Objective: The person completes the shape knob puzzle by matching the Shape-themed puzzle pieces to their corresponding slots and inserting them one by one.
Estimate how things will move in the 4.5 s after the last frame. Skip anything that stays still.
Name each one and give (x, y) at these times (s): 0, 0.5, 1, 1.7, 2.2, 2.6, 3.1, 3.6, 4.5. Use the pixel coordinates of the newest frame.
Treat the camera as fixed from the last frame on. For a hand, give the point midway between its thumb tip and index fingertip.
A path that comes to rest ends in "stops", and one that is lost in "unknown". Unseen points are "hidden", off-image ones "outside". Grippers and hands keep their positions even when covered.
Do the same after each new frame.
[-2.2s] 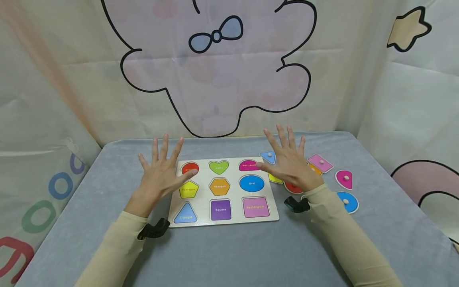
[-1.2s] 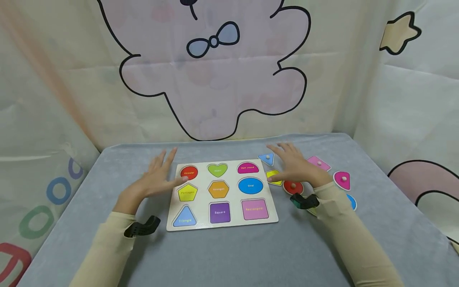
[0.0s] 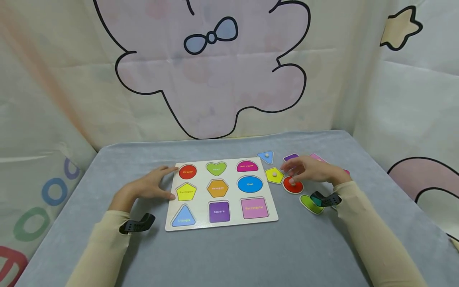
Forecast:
red circle puzzle piece: (293, 185) (293, 184) (292, 185) (293, 181) (287, 176) (280, 172) (266, 168) (252, 167) (225, 171)
right hand: (289, 177) (295, 182) (295, 186) (297, 182) (291, 176) (284, 171) (269, 168) (255, 167) (227, 171)

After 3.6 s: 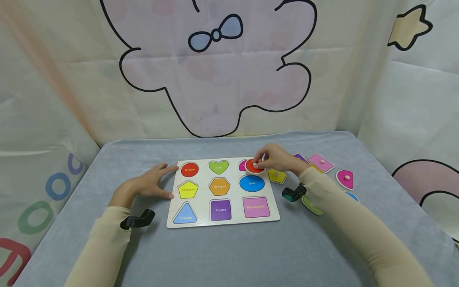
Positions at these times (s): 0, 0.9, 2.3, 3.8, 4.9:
red circle puzzle piece: (255, 166) (226, 170) (191, 170) stops
right hand: (257, 166) (229, 170) (193, 170) (189, 170) (189, 165)

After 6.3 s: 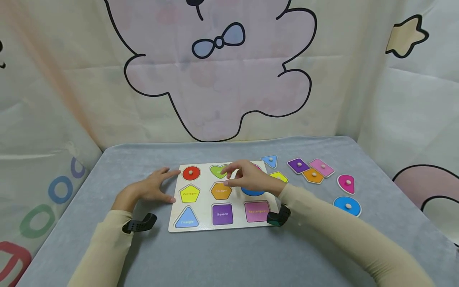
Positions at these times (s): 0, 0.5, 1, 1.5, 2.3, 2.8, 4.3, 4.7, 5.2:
green heart puzzle piece: (315, 209) (315, 209) (315, 209) (315, 209) (315, 209) (317, 210) (315, 209) (306, 202) (290, 188)
right hand: (225, 181) (254, 183) (282, 187) (303, 193) (316, 205) (323, 212) (321, 210) (314, 202) (299, 190)

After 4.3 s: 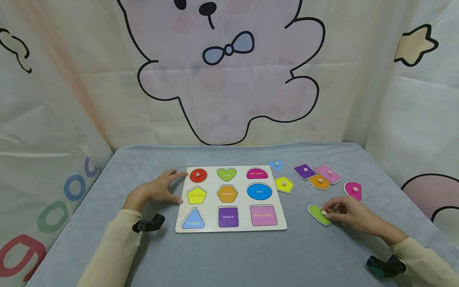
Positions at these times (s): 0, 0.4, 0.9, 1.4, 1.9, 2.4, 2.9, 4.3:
green heart puzzle piece: (321, 214) (313, 207) (297, 193) (288, 182) (273, 172) (256, 172) (246, 169) (226, 172)
right hand: (327, 215) (320, 207) (305, 195) (296, 183) (279, 174) (262, 173) (252, 168) (231, 171)

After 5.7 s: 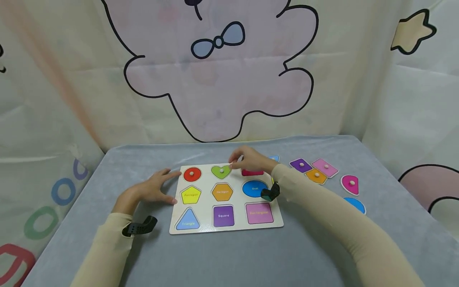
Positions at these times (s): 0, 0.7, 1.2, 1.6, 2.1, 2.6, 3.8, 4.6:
magenta semicircle puzzle piece: (350, 184) (350, 184) (350, 184) (350, 184) (350, 184) (350, 184) (349, 183) (347, 175)
right hand: (232, 166) (260, 163) (285, 165) (303, 169) (325, 171) (345, 173) (358, 183) (355, 176)

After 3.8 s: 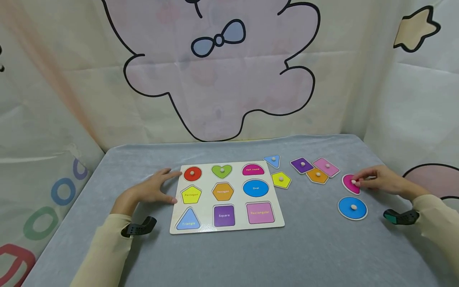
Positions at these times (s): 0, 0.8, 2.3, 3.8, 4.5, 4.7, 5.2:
magenta semicircle puzzle piece: (351, 183) (349, 175) (302, 165) (253, 168) stops
right hand: (359, 183) (357, 175) (311, 166) (260, 169) (257, 170) (257, 170) (274, 172)

